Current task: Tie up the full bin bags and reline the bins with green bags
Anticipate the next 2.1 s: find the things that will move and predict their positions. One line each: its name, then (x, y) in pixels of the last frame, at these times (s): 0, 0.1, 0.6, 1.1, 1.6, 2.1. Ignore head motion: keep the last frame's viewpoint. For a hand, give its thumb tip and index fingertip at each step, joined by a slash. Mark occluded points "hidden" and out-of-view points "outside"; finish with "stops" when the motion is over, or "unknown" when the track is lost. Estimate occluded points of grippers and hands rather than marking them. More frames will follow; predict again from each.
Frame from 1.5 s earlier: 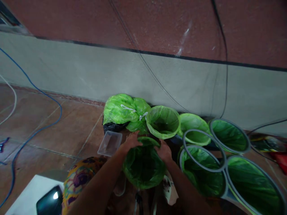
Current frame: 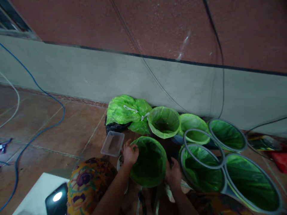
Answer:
green bin liner: (148, 161) (147, 161) (146, 163) (148, 163) (146, 161) (151, 166)
grey bin rim ring: (204, 149) (204, 149) (204, 149) (204, 149) (204, 149) (196, 144)
left hand: (135, 148)/(136, 147) (135, 142)/(136, 142) (140, 138)/(139, 142) (137, 145)/(136, 141) (133, 150)/(132, 144) (137, 153)/(137, 152)
right hand: (166, 160)/(167, 157) (165, 153)/(164, 151) (147, 137)/(147, 139) (150, 142)/(149, 138) (194, 158)/(192, 153) (183, 163)/(177, 157)

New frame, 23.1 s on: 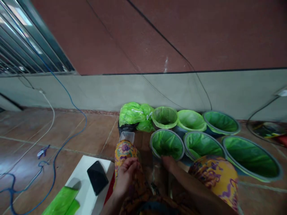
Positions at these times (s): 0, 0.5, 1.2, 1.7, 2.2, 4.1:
blue plastic bin: (167, 148) (157, 152) (158, 153) (155, 148) (150, 158) (171, 174)
green bin liner: (167, 145) (157, 136) (151, 139) (148, 138) (146, 155) (171, 172)
grey bin rim ring: (167, 145) (157, 138) (151, 139) (148, 138) (146, 156) (171, 173)
left hand: (136, 163)/(136, 160) (160, 151)/(163, 147) (153, 152)/(151, 154) (147, 158)/(147, 154) (139, 186)/(143, 177) (145, 137)/(146, 138)
right hand: (164, 160)/(162, 160) (166, 155)/(164, 154) (172, 134)/(172, 135) (173, 133)/(172, 134) (169, 143)/(167, 142) (177, 144)/(177, 145)

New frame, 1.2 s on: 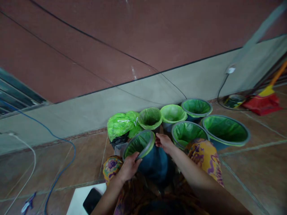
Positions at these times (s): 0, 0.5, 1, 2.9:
blue plastic bin: (149, 156) (144, 154) (141, 165) (163, 173)
green bin liner: (139, 145) (135, 146) (137, 164) (163, 172)
grey bin rim ring: (139, 145) (135, 146) (137, 164) (163, 172)
left hand: (142, 159)/(141, 161) (136, 167)/(136, 162) (134, 199)/(137, 188) (131, 146)/(133, 147)
right hand: (156, 134)/(156, 136) (157, 133)/(156, 134) (156, 144)/(153, 143) (160, 143)/(162, 144)

